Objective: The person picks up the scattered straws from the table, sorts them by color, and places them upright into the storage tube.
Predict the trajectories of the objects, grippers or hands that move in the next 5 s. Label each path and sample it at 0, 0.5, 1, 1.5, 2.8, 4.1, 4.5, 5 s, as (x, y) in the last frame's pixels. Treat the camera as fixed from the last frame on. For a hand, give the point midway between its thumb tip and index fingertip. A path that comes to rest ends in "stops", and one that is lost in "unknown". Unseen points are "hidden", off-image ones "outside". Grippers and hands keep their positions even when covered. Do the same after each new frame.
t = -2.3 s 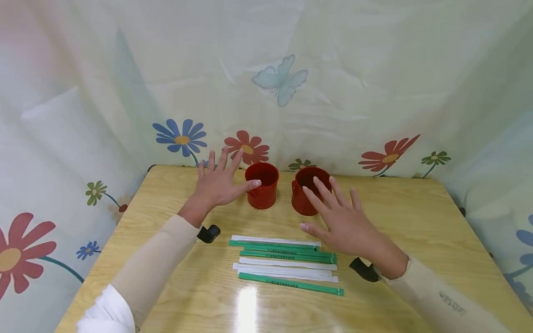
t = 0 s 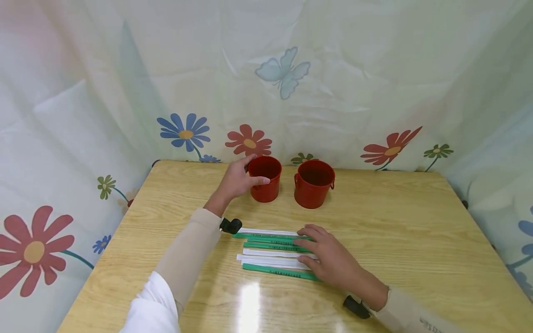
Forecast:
white paper-wrapped straw: (287, 253) (287, 253) (286, 257) (286, 260) (291, 198) (297, 151) (291, 146) (284, 134)
right hand: (307, 252) (310, 256) (311, 260) (314, 261) (314, 221) (301, 172) (295, 168) (288, 155)

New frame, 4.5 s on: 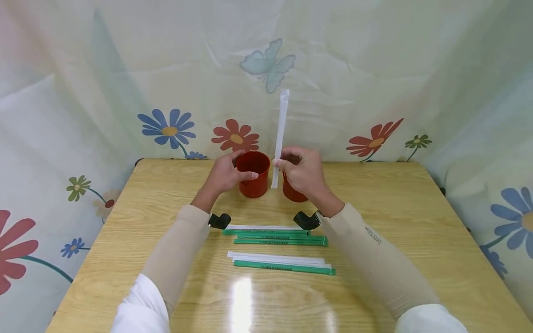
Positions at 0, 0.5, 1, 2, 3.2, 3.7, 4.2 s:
white paper-wrapped straw: (280, 139) (273, 127) (267, 118) (251, 133) (239, 153) stops
right hand: (285, 161) (277, 148) (272, 139) (259, 147) (274, 201) (300, 259) (304, 259)

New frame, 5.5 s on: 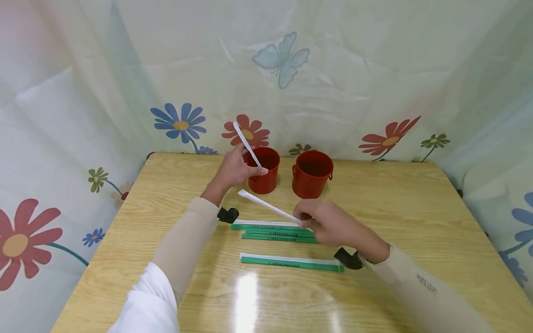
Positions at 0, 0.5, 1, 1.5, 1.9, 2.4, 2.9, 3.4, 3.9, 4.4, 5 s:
white paper-wrapped straw: (275, 209) (282, 178) (284, 150) (280, 129) (275, 119) (267, 109) (258, 115) (252, 133) (247, 143) (251, 147) (251, 147)
right hand: (312, 225) (306, 201) (301, 177) (292, 158) (287, 149) (278, 138) (271, 140) (269, 153) (269, 162) (276, 171) (315, 222)

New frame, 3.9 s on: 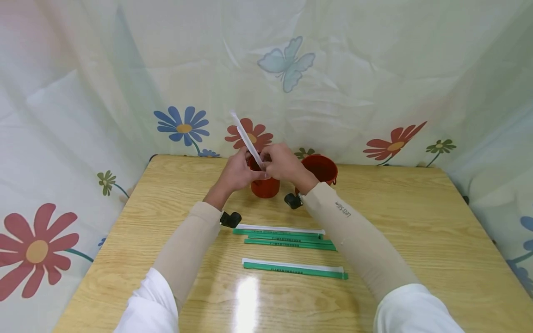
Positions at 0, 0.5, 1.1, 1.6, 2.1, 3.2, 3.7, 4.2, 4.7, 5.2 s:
white paper-wrapped straw: (281, 228) (281, 228) (281, 228) (279, 230) (282, 208) (277, 140) (275, 131) (273, 119) (267, 116) (263, 123)
right hand: (273, 165) (280, 175) (318, 227) (324, 235) (320, 228) (294, 182) (290, 174) (287, 163) (281, 156) unknown

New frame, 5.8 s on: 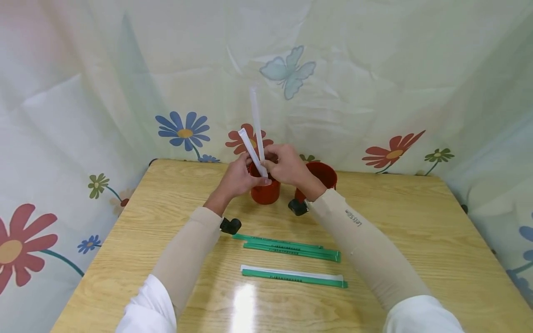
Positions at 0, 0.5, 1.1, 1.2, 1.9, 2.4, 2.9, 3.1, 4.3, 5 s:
white paper-wrapped straw: (259, 136) (258, 137) (256, 154) stops
white paper-wrapped straw: (292, 272) (292, 272) (292, 272) (292, 272) (292, 272) (292, 272) (292, 273) (290, 272) (290, 182) (276, 146)
right hand: (272, 162) (271, 167) (285, 182) (289, 195) (312, 253) (315, 273) (315, 275) (317, 275) (306, 204) (288, 170)

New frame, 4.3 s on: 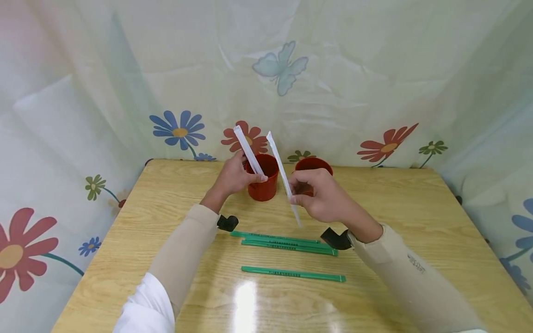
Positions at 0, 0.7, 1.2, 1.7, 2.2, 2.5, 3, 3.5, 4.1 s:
white paper-wrapped straw: (284, 179) (269, 144) (257, 145) (248, 145) (257, 151) stops
green paper-wrapped straw: (276, 238) (276, 238) (276, 238) (276, 238) (276, 238) (276, 238) (276, 238) (281, 243) (278, 249)
left hand: (271, 165) (272, 166) (272, 165) (273, 164) (271, 165) (267, 165) (292, 168) (319, 169) (323, 167)
right hand: (300, 200) (282, 167) unknown

